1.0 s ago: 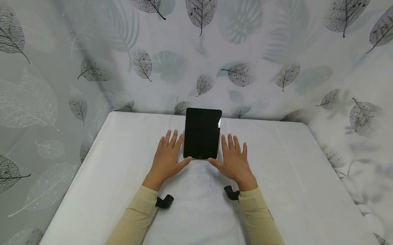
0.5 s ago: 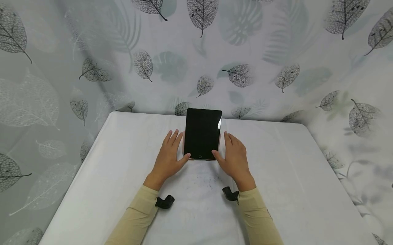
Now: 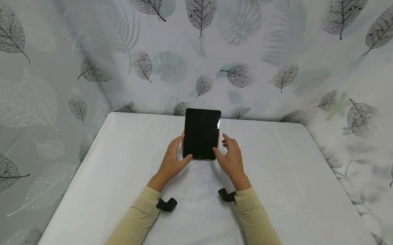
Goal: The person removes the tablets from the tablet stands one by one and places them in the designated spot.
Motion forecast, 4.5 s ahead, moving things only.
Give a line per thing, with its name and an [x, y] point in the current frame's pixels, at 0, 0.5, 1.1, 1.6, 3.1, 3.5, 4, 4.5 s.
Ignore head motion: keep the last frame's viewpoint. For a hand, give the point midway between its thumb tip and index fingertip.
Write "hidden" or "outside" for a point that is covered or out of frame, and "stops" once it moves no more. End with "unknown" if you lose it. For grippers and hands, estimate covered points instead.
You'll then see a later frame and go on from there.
black tablet: [201, 134] [201, 134] [202, 135] [202, 135] [180, 125] [168, 129] [160, 140] [159, 144]
left hand: [190, 145] [189, 146] [188, 148] [185, 150] [162, 141] [150, 145] [140, 153] [141, 154]
right hand: [220, 141] [218, 143] [216, 148] [216, 150] [197, 142] [186, 145] [177, 154] [175, 156]

